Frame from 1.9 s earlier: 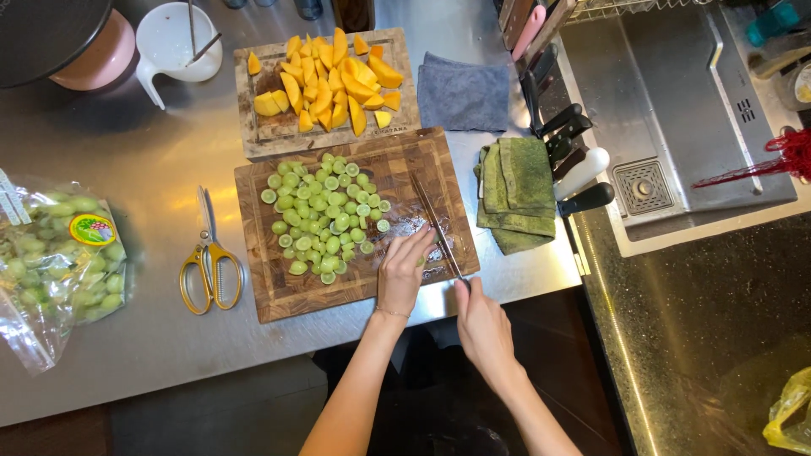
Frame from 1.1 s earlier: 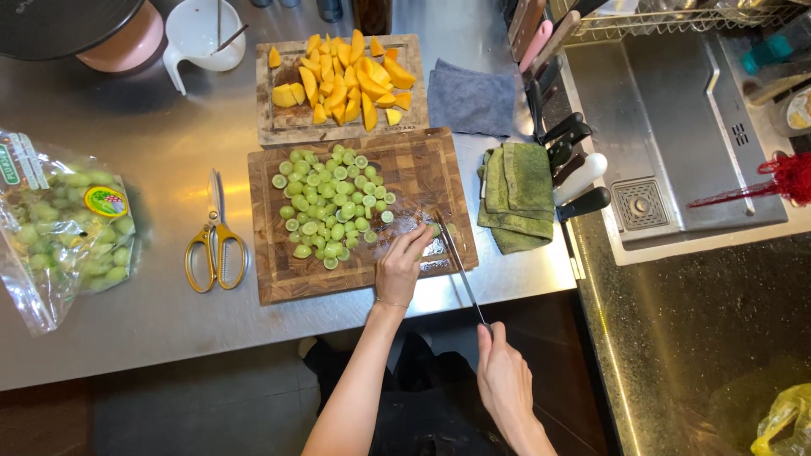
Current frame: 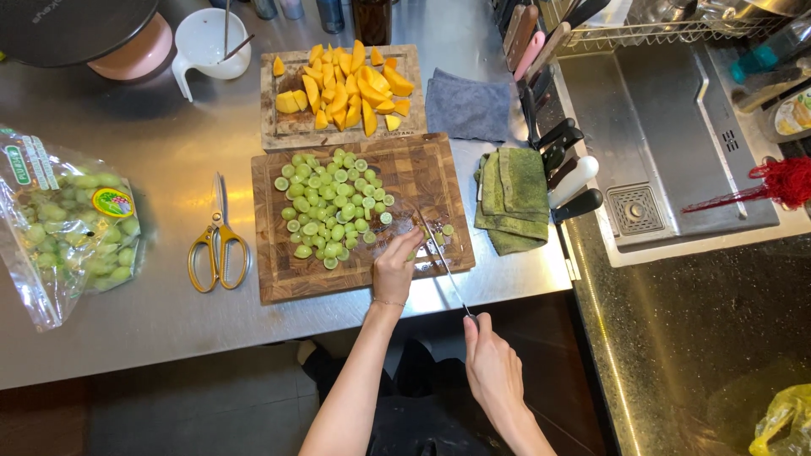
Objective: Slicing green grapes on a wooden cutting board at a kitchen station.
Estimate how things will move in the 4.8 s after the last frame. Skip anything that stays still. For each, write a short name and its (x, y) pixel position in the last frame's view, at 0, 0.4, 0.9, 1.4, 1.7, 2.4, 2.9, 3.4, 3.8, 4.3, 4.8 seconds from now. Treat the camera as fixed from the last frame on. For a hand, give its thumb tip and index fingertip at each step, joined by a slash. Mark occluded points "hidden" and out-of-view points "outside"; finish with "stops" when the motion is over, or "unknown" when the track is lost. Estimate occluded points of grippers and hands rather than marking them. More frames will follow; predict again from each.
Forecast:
black-handled kitchen knife: (450, 275) (446, 272) (457, 268) (487, 260) (482, 258) (458, 246) (403, 259) (465, 272) (459, 262) (462, 260) (454, 269)
green grape: (421, 237) (410, 254) hidden hidden hidden hidden hidden hidden hidden hidden hidden
cut green grape piece: (438, 237) (438, 237) (452, 223) (467, 207) (458, 204) (433, 193) hidden hidden hidden hidden hidden
left hand: (416, 247)/(421, 234) (414, 248)/(420, 234) (411, 219)/(415, 203) (443, 218)/(426, 214) (429, 237)/(426, 240) (393, 222)/(384, 216) (342, 203)/(332, 191) (431, 234)/(425, 217) (431, 239)/(429, 228) (433, 242)/(436, 226) (428, 244)/(436, 227)
right hand: (468, 323)/(478, 336) (462, 319)/(472, 333) (473, 317)/(470, 329) (492, 303)/(503, 307) (488, 298)/(503, 301) (464, 286)/(484, 283) (425, 293)/(451, 283) (476, 310)/(471, 323) (477, 308)/(470, 324) (476, 307)/(473, 323) (463, 312)/(473, 324)

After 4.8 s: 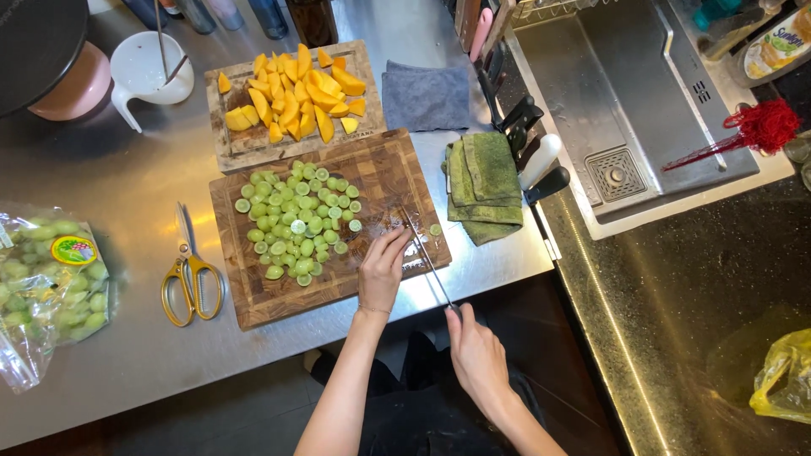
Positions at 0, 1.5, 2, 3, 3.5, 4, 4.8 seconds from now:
black-handled kitchen knife: (433, 271) (427, 273) (436, 282) (426, 280) (394, 264) (467, 264) outside
green grape: hidden hidden (395, 232) (376, 239) hidden hidden hidden
left hand: (405, 248)/(409, 230) (396, 245)/(400, 228) (394, 241)/(392, 227) (331, 228)/(325, 214) (328, 215)/(328, 208) (420, 235)/(424, 228) (504, 425)/(510, 448)
right hand: (448, 315)/(461, 324) (445, 318)/(458, 326) (457, 327)/(467, 342) (444, 321)/(468, 310) (418, 305)/(442, 292) (470, 318)/(499, 310) outside

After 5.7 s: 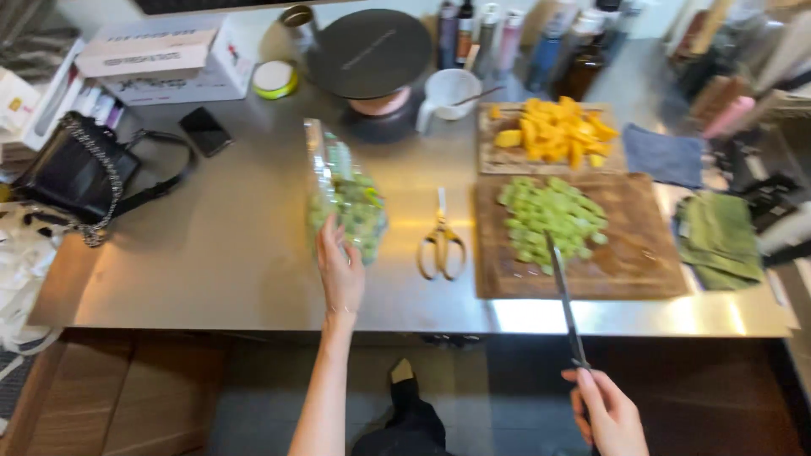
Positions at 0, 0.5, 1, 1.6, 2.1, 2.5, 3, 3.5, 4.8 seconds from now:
black-handled kitchen knife: (568, 317) (416, 233) (433, 235) (433, 233) (435, 237) (440, 238) (483, 249) (617, 272) (652, 253)
clear plastic bag of green grapes: (348, 203) (339, 205) (335, 203) (333, 206) (336, 220) (338, 225) (329, 215) stops
green grape: hidden hidden hidden hidden hidden hidden (312, 199) (572, 233) (643, 260)
left hand: (355, 246)/(341, 217) (328, 197)/(331, 192) (339, 205)/(340, 193) (335, 199)/(336, 202) (330, 230)/(325, 232) (344, 256)/(335, 252) (317, 202)/(314, 196) (577, 241)/(569, 230) (642, 269)/(643, 255)
right hand: (581, 377)/(564, 378) (426, 281)/(414, 288) (438, 279)/(428, 288) (436, 278)/(427, 287) (439, 281)/(430, 288) (441, 284)/(433, 290) (484, 300)/(474, 304) (625, 322)/(600, 324) (675, 295)/(667, 310)

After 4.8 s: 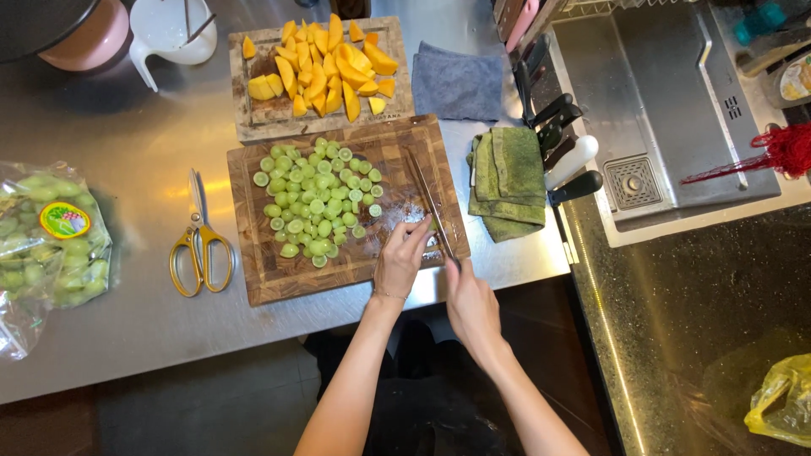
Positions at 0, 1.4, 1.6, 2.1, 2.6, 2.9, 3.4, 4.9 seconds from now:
black-handled kitchen knife: (435, 218) (448, 273) (458, 281) (469, 297) (460, 256) (460, 247) (459, 245) (449, 263)
green grape: (431, 224) (420, 217) (389, 237) hidden hidden hidden hidden hidden
left hand: (430, 235)/(430, 218) (417, 231)/(417, 217) (398, 223)/(396, 208) (393, 215)/(387, 202) (430, 227)/(424, 206) (433, 227)/(429, 209) (434, 230)/(430, 221) (419, 230)/(420, 213)
right hand: (449, 266)/(456, 274) (465, 321)/(478, 332) (473, 329)/(492, 333) (487, 340)/(504, 329) (475, 305)/(471, 308) (482, 295)/(466, 313) (476, 292)/(466, 310) (470, 313)/(475, 330)

